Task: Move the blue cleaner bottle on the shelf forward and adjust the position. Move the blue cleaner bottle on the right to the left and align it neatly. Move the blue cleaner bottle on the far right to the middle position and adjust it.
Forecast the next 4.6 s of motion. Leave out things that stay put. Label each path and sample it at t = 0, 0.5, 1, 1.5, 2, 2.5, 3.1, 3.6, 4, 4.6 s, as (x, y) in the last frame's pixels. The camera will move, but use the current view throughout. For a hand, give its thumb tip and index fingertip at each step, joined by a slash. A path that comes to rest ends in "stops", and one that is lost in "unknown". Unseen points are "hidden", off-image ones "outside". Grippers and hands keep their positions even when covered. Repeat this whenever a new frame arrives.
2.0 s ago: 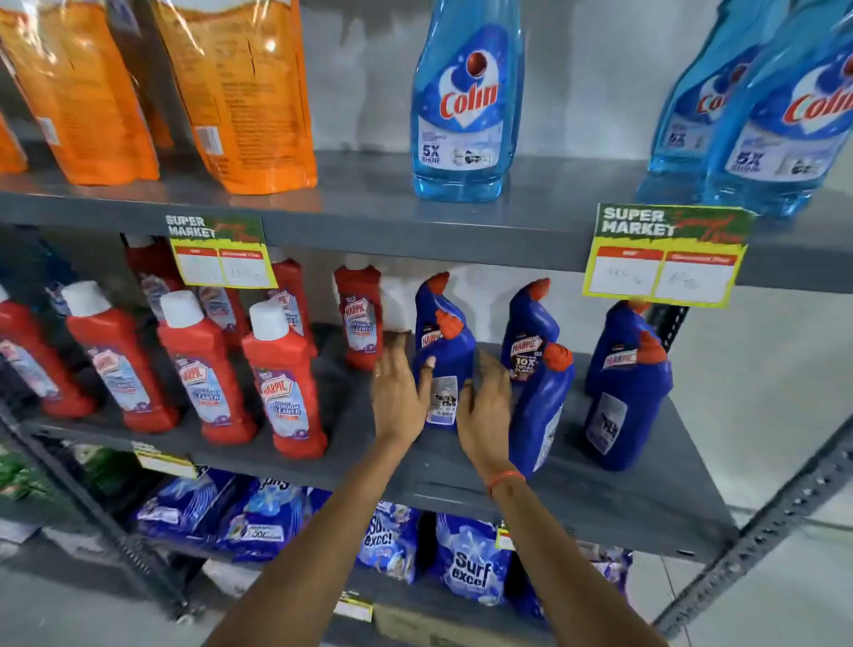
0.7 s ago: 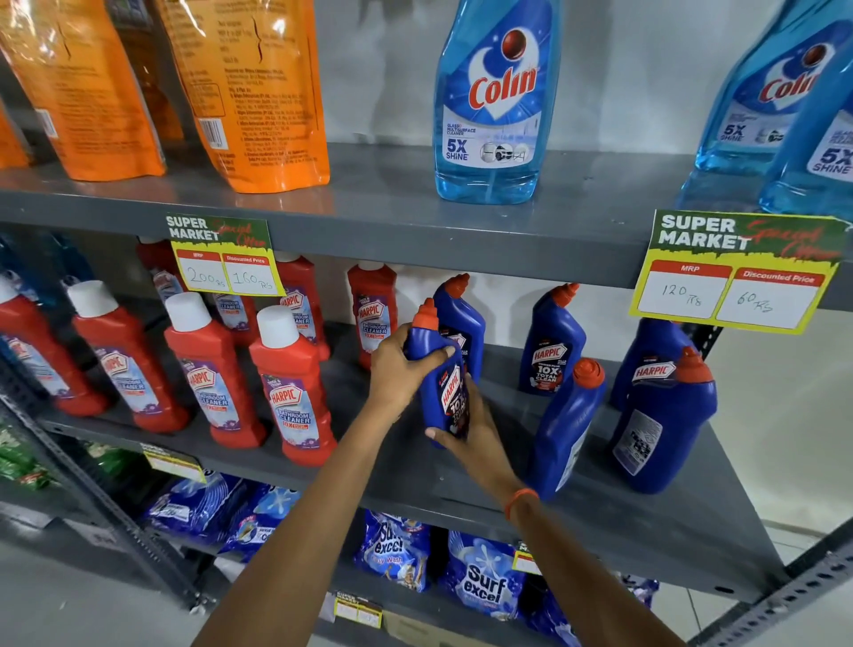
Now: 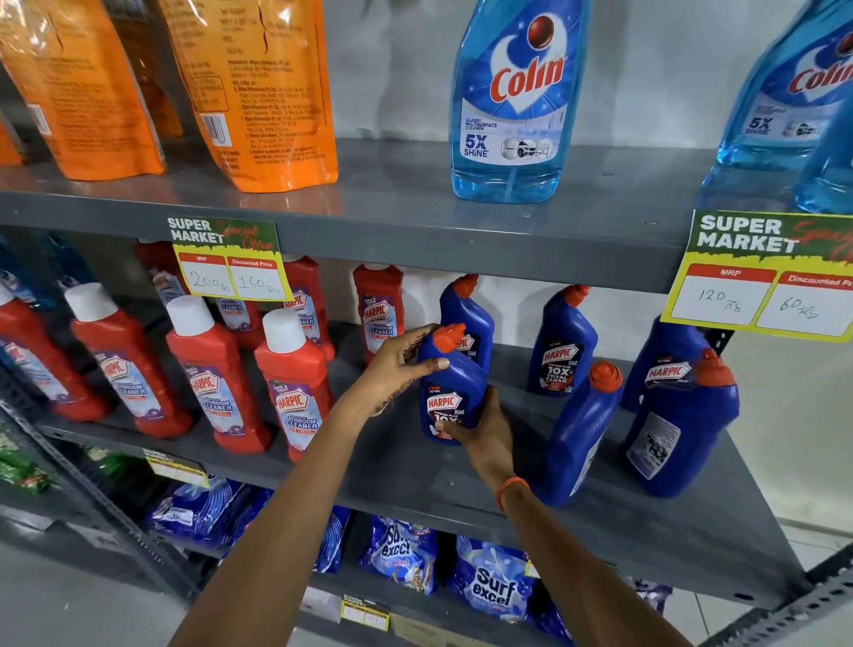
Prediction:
blue Harpic bottle with orange cap: (580, 436) (580, 436) (577, 434) (555, 424) (572, 384) (548, 396) (556, 416) (552, 422) (544, 420) (544, 420)
left hand: (445, 366)/(442, 330) (452, 362)/(426, 319) (559, 381)/(535, 326) (594, 430)/(565, 414) (581, 387)/(564, 353) (577, 395)/(551, 370) (559, 418)/(564, 379) (564, 417)/(532, 360) (683, 411)/(650, 344) (706, 419)/(691, 380)
right hand: (441, 426)/(473, 385) (447, 423)/(488, 385) (608, 416)/(629, 380) (582, 481)/(585, 454) (574, 451)/(597, 428) (545, 466)/(578, 426) (543, 466)/(575, 427) (543, 469)/(571, 431) (685, 438)/(728, 423) (672, 472)/(687, 449)

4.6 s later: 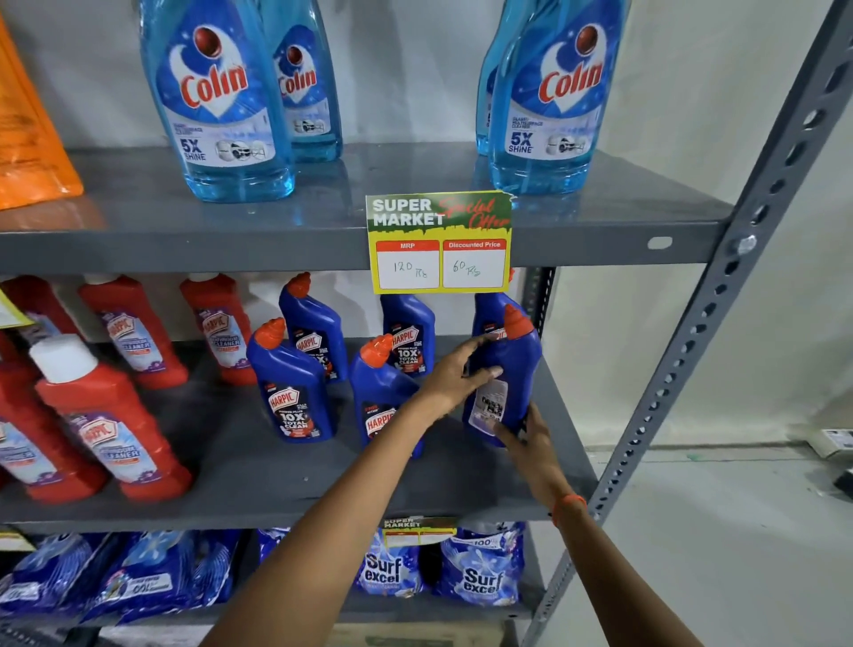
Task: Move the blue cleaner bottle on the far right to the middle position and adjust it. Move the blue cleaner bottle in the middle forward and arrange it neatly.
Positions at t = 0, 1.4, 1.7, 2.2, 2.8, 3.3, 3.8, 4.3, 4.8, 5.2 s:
blue Harpic bottle with orange cap: (380, 398) (380, 398) (380, 398) (380, 398) (380, 398) (380, 398) (388, 400) (396, 431) (356, 444) (356, 444)
blue Harpic bottle with orange cap: (503, 379) (501, 380) (502, 379) (523, 415) (525, 421) (519, 427) stops
left hand: (500, 373)/(494, 342) (499, 368)/(488, 354) (499, 400)/(489, 386) (514, 446)/(500, 423) (519, 454)/(504, 430) (434, 423)/(419, 389) (381, 429)/(374, 419) (391, 460)/(385, 442) (349, 400)/(304, 356) (286, 390)/(262, 376)
right hand: (491, 424)/(504, 401) (517, 414)/(514, 379) (519, 422)/(516, 402) (549, 463)/(541, 439) (551, 473)/(543, 446) (501, 440)/(533, 392) (403, 418)/(408, 406) (419, 456)/(415, 443) (378, 386)/(421, 349) (287, 401)/(312, 363)

